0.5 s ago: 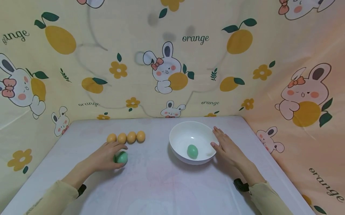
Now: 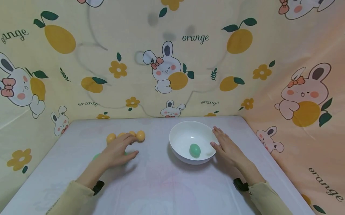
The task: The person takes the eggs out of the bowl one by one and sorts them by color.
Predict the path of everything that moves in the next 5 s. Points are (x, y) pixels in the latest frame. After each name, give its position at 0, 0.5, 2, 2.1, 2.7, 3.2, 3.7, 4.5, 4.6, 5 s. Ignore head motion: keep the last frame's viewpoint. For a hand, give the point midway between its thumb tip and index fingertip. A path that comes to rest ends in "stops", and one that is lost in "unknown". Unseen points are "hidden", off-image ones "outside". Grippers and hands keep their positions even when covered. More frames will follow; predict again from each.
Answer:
green egg: (195, 150) (195, 150) (196, 150) (197, 150) (200, 149) (197, 149) (198, 145) (188, 138) (185, 137) (171, 136)
left hand: (142, 147) (164, 140) (201, 149) (202, 149) (204, 149) (203, 151) (204, 147) (192, 139) (189, 139) (175, 138)

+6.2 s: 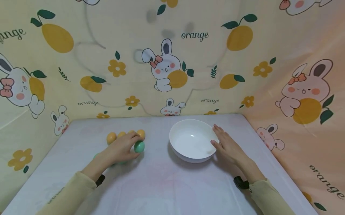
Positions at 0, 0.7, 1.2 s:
green egg: (139, 146) (134, 154) (133, 155)
left hand: (144, 147) (140, 155) (138, 155)

